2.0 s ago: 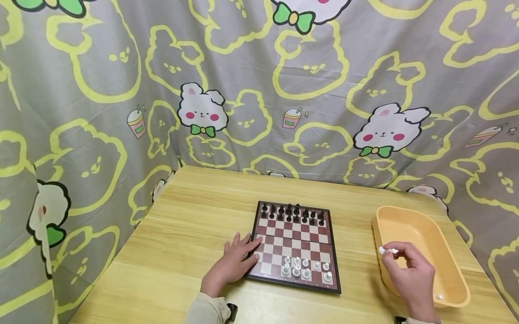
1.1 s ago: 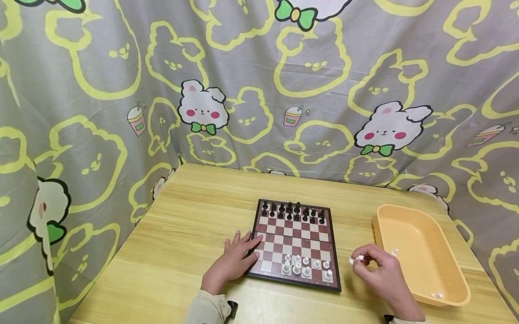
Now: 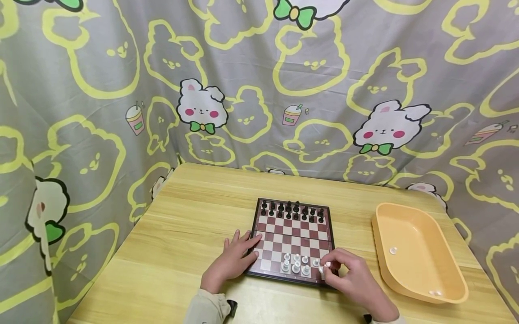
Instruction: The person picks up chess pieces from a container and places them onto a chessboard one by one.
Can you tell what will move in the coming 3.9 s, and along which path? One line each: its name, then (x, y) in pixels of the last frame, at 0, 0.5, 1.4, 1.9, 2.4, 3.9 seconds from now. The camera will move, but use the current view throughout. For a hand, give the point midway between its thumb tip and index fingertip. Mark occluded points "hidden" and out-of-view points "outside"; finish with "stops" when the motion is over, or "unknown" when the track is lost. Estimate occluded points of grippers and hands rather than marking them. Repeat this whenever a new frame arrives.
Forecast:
white chess bishop: (324, 266) (307, 263) (275, 264) stops
right hand: (326, 271) (308, 266) (276, 266) stops

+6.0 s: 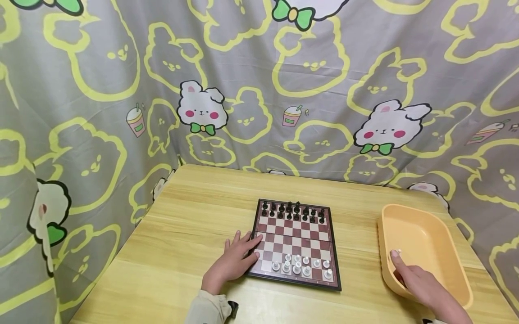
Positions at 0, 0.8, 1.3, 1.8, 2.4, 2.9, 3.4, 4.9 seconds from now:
right hand: (395, 271) (401, 269) (410, 263) (428, 245) (472, 249) (490, 260) (492, 267) (473, 254)

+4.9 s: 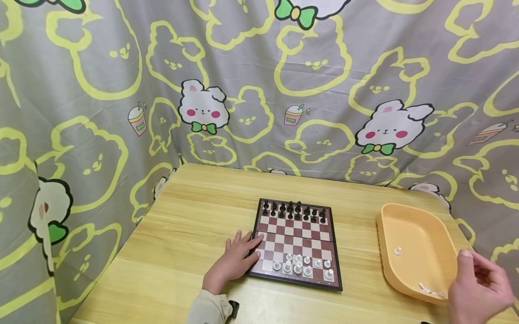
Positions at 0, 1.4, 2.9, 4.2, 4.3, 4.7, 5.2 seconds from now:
right hand: (475, 254) (326, 272) (320, 275) (408, 246) (411, 247) (413, 254) (409, 271)

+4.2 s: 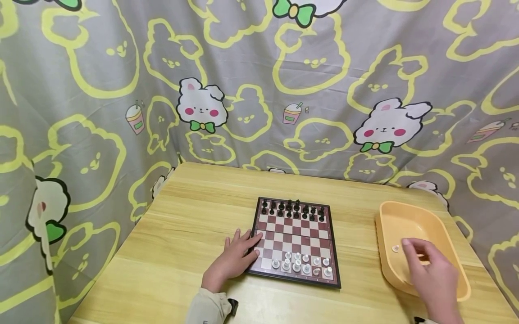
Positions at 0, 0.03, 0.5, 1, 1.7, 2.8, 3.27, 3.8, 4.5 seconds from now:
right hand: (406, 244) (409, 244) (411, 251) (407, 269) (403, 272) (401, 283) unknown

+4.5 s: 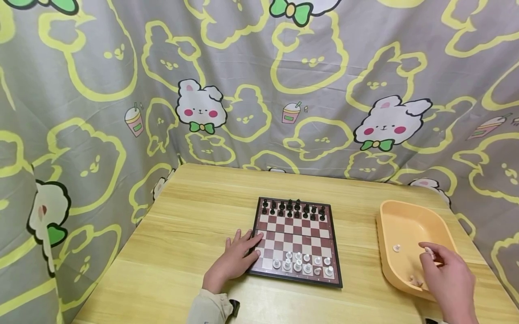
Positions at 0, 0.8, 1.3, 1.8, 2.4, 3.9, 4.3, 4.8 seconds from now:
white chess knight: (429, 252) (459, 247) (483, 254) (491, 256) (496, 257) (360, 244) (337, 253) (286, 267)
right hand: (428, 249) (463, 242) (486, 249) (493, 251) (500, 254) (362, 248) (337, 257) (284, 272)

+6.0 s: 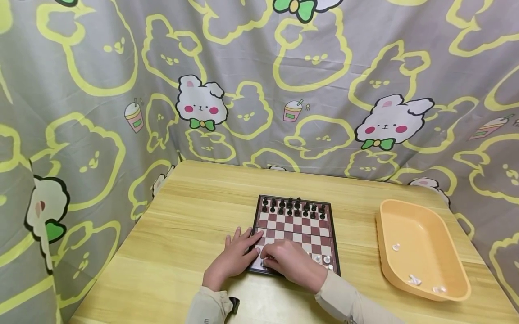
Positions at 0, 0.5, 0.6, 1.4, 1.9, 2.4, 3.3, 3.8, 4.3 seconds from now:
right hand: (263, 263) (263, 265) (263, 264) (313, 240) (396, 242) (388, 259) (390, 273) (392, 264) (396, 264)

